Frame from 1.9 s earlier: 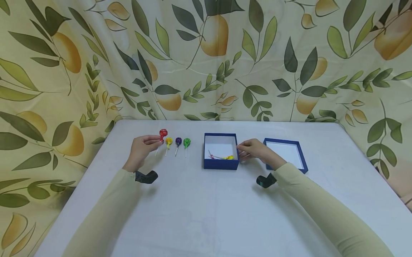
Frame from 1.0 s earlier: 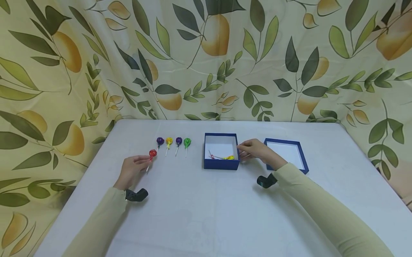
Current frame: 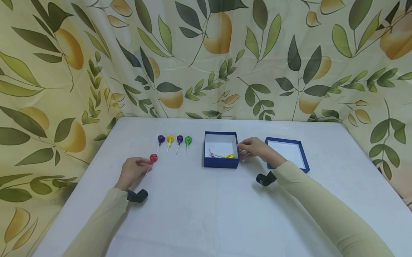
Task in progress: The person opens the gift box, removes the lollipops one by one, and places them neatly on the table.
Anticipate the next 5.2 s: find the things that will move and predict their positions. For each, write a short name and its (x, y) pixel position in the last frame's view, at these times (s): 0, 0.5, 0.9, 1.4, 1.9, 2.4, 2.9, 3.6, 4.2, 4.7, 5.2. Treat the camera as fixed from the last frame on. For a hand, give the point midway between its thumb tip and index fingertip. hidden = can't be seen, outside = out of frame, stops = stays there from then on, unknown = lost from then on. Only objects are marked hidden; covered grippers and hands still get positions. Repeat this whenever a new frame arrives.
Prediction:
left hand: (158, 165) (158, 165) (158, 165) (155, 162) (156, 150) (188, 140) (220, 134) (237, 145) (240, 154) (237, 156) (236, 158)

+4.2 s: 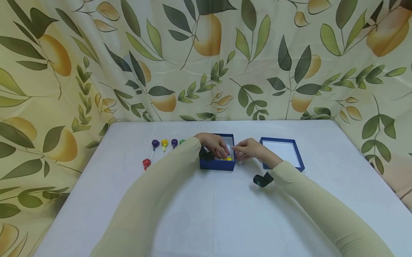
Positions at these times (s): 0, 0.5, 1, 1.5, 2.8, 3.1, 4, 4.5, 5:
yellow lollipop: (228, 159) (228, 159) (228, 159) (227, 159) (226, 157) (225, 154) (223, 137) (216, 129) (197, 128)
left hand: (235, 155) (232, 158) (231, 160) (228, 159) (227, 154) (226, 152) (226, 141) (221, 135) (204, 135)

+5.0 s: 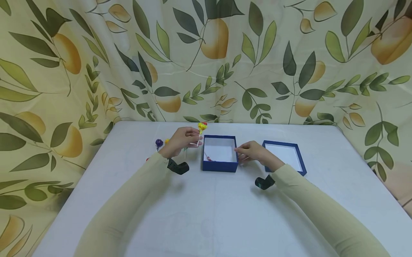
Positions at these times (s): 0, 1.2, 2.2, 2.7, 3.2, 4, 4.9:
yellow lollipop: (202, 128) (163, 149) (164, 163) stops
left hand: (208, 136) (170, 157) (169, 169) (167, 169) (167, 171) (164, 170) (183, 149)

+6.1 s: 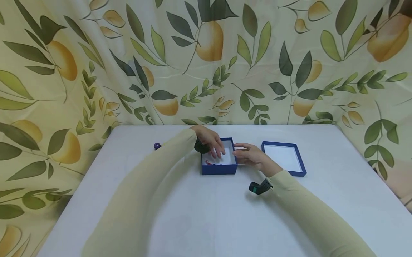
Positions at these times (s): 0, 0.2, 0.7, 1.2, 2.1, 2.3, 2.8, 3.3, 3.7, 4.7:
purple lollipop: hidden hidden hidden (220, 164) (222, 156) (223, 153) (222, 144) (215, 126) (204, 125) (173, 151)
left hand: (230, 153) (230, 157) (231, 162) (227, 163) (230, 158) (230, 153) (230, 143) (223, 125) (212, 123) (181, 150)

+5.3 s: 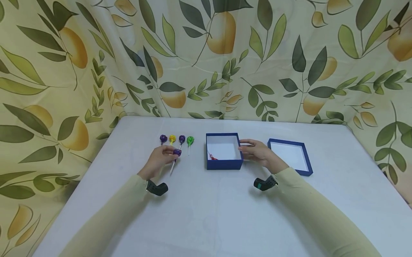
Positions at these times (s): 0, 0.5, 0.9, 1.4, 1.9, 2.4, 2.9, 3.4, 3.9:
purple lollipop: (176, 154) (175, 159) (177, 160) (177, 161) stops
left hand: (184, 153) (183, 158) (185, 159) (185, 158) (182, 148) (200, 134) (228, 140) (232, 150) (225, 159)

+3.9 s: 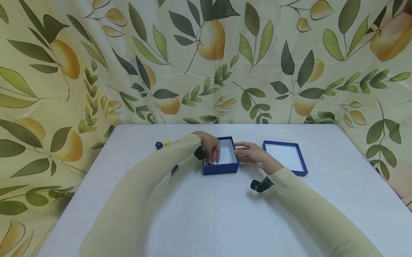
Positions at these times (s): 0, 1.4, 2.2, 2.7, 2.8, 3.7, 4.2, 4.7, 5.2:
red lollipop: (210, 163) (210, 162) (216, 161) (219, 158) (220, 156) (213, 133) (188, 142) (184, 162) (184, 166)
left hand: (221, 162) (217, 160) (222, 156) (222, 156) (222, 155) (216, 138) (194, 148) (191, 167) (192, 172)

